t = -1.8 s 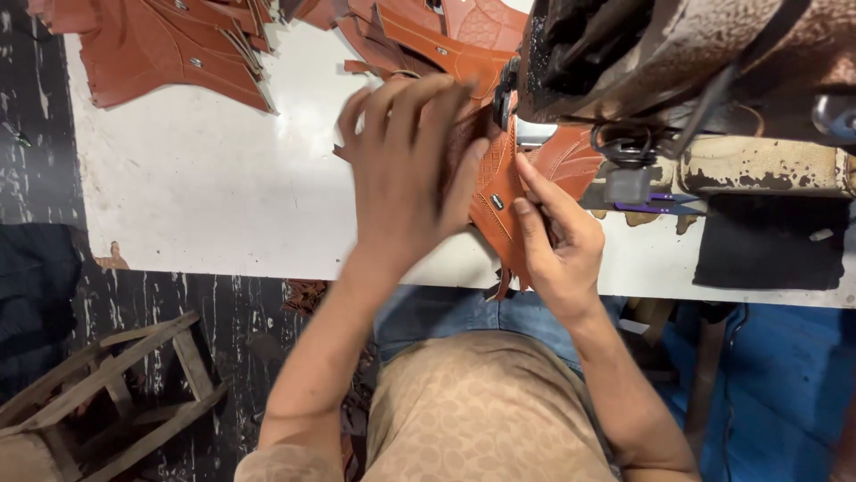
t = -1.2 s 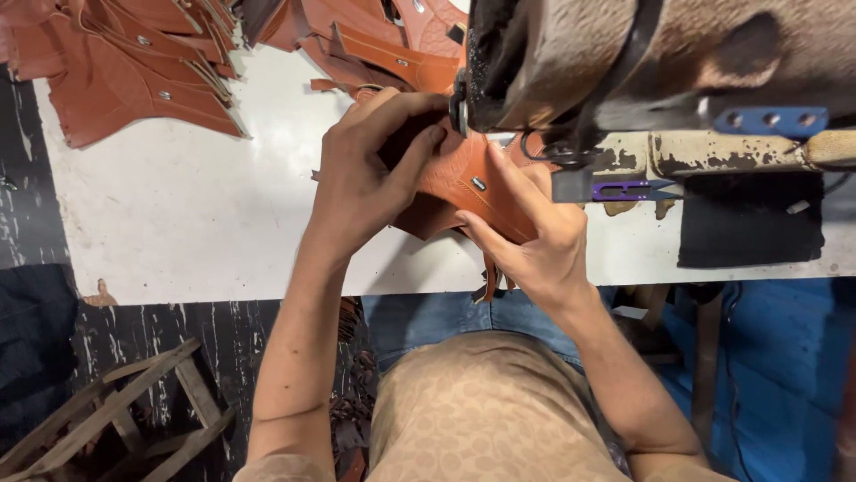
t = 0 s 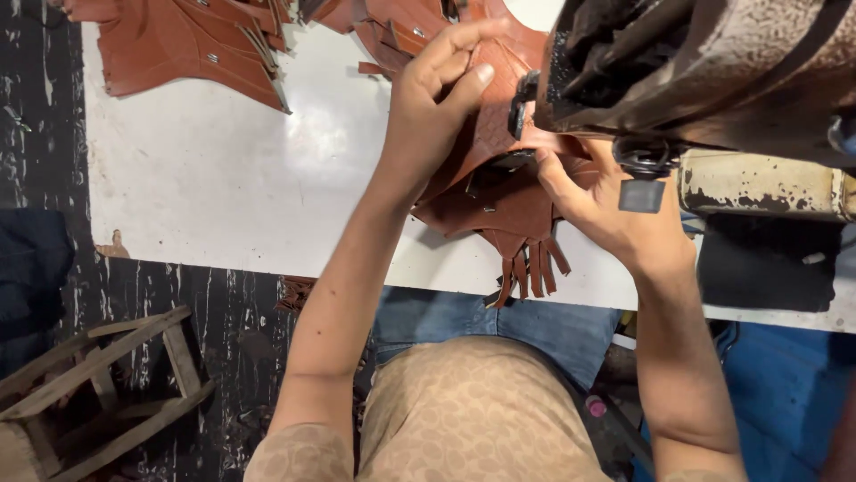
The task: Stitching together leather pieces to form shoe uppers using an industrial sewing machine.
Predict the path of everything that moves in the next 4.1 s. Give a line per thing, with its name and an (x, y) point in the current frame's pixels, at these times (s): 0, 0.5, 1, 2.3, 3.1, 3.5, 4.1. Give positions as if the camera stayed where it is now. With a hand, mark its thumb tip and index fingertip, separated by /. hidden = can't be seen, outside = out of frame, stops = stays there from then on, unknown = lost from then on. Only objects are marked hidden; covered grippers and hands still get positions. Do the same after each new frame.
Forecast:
brown leather shoe upper with metal stud: (495, 120) (500, 130) (509, 132) (513, 166) (498, 133) (510, 133) (487, 131)
left hand: (482, 76)/(489, 30) (480, 94)/(490, 64) (482, 104)/(477, 46) (503, 148)/(506, 123) (492, 105)/(491, 82) (501, 88)/(510, 58) (482, 154)/(498, 137)
right hand: (541, 156)/(544, 120) (556, 158)/(620, 119) (502, 212)/(569, 149) (531, 213)/(545, 163) (516, 197)/(540, 153) (529, 192)/(546, 155) (621, 185)/(630, 177)

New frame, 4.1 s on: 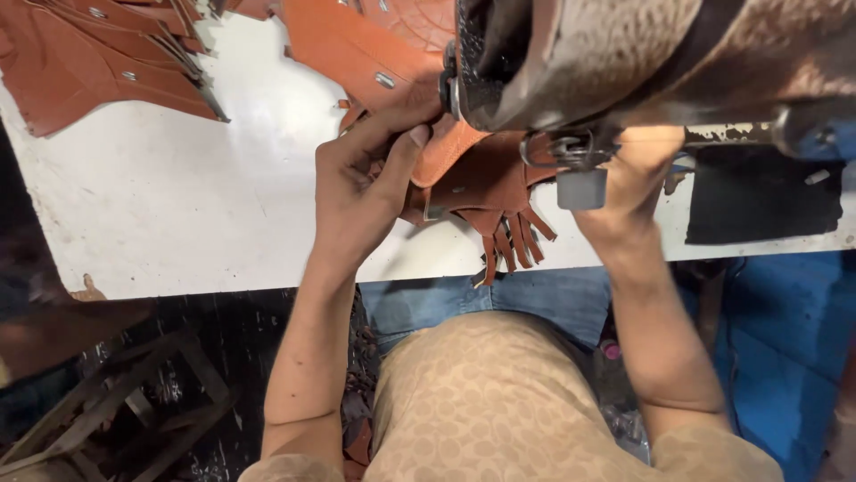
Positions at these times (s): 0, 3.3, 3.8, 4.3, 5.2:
brown leather shoe upper with metal stud: (421, 107) (453, 34) (412, 47) (329, 130) (374, 75)
left hand: (420, 134)/(436, 111) outside/(412, 6) (364, 5)/(372, 14) (305, 143)/(294, 124) (328, 22)/(328, 37)

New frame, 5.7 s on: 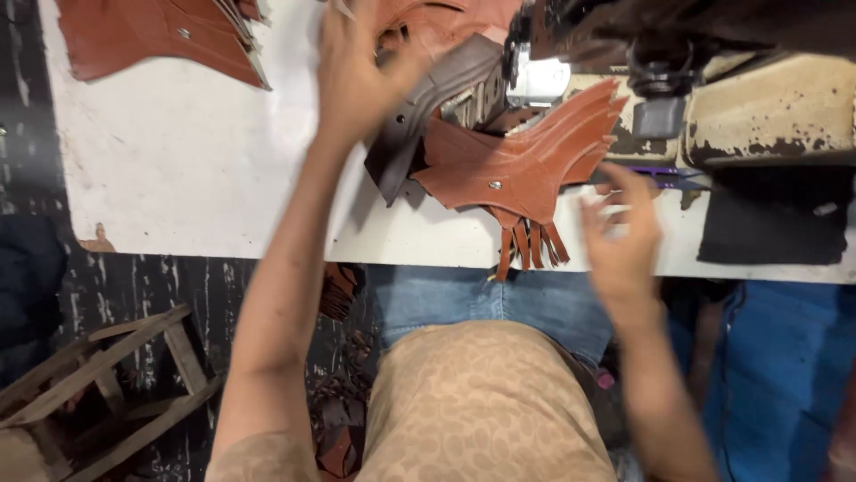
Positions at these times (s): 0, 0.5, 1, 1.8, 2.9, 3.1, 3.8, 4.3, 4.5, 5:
brown leather shoe upper with metal stud: (421, 100) (434, 49) (364, 8) hidden hidden hidden hidden hidden hidden hidden
brown leather shoe upper with metal stud: (519, 170) (521, 178) (478, 186) (475, 104) (453, 84) (447, 103) (481, 152) (491, 156) (485, 155) (489, 144)
bunch of brown leather shoe uppers: (441, 19) (473, 3) hidden hidden hidden hidden hidden hidden hidden hidden
left hand: (434, 58)/outside (450, 41)/outside (510, 204)/(486, 176) (500, 69)/(528, 53) (480, 49)/(491, 47) (459, 69)/(475, 66) (459, 148)/(468, 133) (475, 94)/(473, 57) (491, 110)/(491, 75) (492, 100)/(506, 49)
right hand: (585, 199)/(612, 170) (540, 205)/(585, 167) (553, 200)/(593, 151) (519, 168)/(552, 123) (556, 142)/(528, 101) (564, 138)/(531, 96) (551, 151)/(548, 110) (533, 176)/(535, 131) (537, 175)/(533, 132) (495, 194)/(546, 114)

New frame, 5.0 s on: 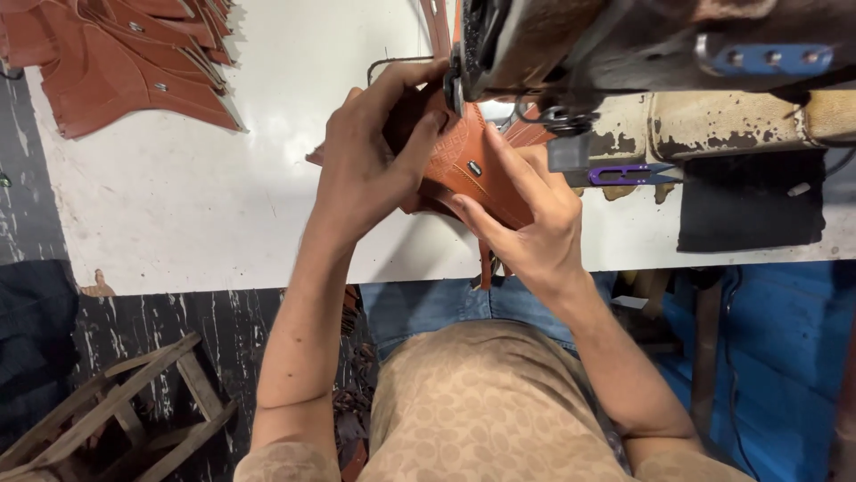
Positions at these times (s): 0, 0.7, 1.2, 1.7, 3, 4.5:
brown leather shoe upper with metal stud: (461, 150) (450, 112) (436, 130) (445, 139) (448, 108) (445, 122)
left hand: (435, 117)/(440, 68) (421, 91)/(428, 77) (417, 148)/(426, 126) (431, 164)/(426, 134) (427, 33)/outside (413, 135)/(422, 87)
right hand: (455, 205)/(490, 124) (486, 142)/(513, 134) (463, 179)/(484, 117) (471, 178)/(480, 119) (476, 166)/(495, 117) (491, 184)/(480, 147)

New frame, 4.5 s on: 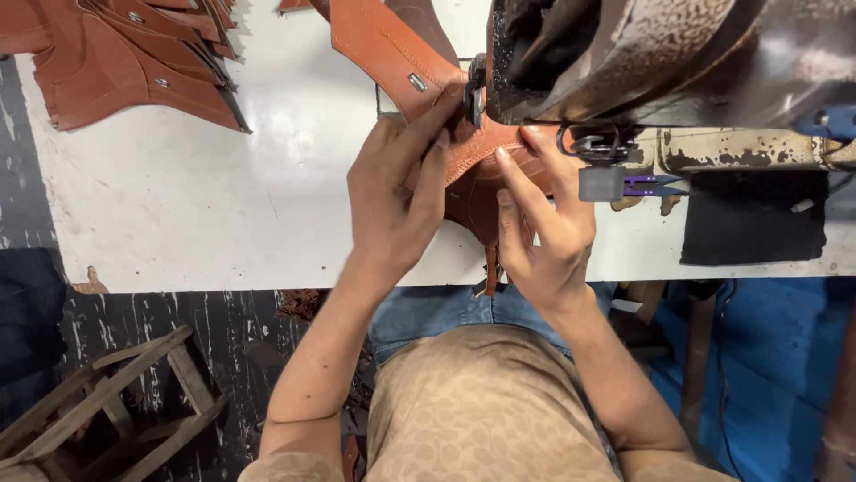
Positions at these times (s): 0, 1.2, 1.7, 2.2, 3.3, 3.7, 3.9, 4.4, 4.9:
brown leather shoe upper with metal stud: (465, 127) (470, 114) (435, 188) (396, 221) (431, 189) (426, 210) (425, 219) (425, 227) (428, 226)
purple thread snips: (647, 186) (647, 186) (647, 186) (647, 186) (441, 249) (412, 251) (416, 269) (419, 271) (427, 265)
left hand: (434, 140)/(445, 91) (459, 106)/(462, 101) (438, 215)/(431, 209) (407, 269)/(406, 246) (447, 272)/(476, 278) (413, 261)/(395, 228) (420, 273)/(402, 239) (424, 278)/(418, 240) (430, 273)/(429, 234)
right hand: (509, 193)/(502, 155) (752, 212)/(755, 201) unknown

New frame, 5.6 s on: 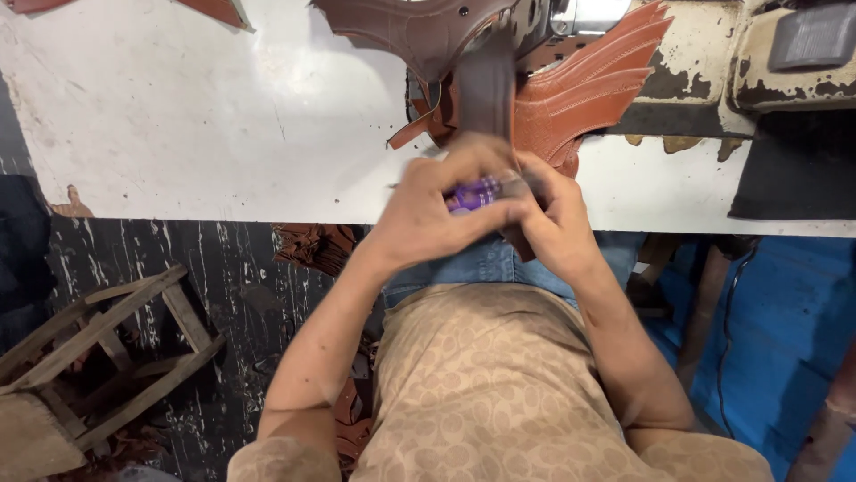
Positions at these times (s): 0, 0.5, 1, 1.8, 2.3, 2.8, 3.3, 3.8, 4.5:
brown leather shoe upper with metal stud: (487, 120) (447, 150) (445, 164) (431, 170) (449, 149) stops
purple thread snips: (477, 194) (422, 196) (404, 179) (378, 191) (352, 185) (514, 123) (583, 69) (581, 45) (439, 215)
small black lighter: hidden hidden hidden hidden hidden (769, 34) (771, 78) (690, 29) (769, 87)
left hand: (505, 199)/(491, 125) (482, 206)/(430, 148) (438, 169)/(436, 197) (410, 184)/(402, 214) (361, 183)/(340, 155) (508, 140)/(529, 96) (570, 102)/(618, 49) (565, 81)/(626, 20) (456, 238)/(440, 217)
right hand: (509, 179)/(493, 173) (480, 208)/(468, 153) (505, 152)/(489, 91) (514, 206)/(493, 189) (654, 51)/outside outside/(769, 37) outside/(766, 42) (642, 16)/(666, 8) outside/(760, 39)

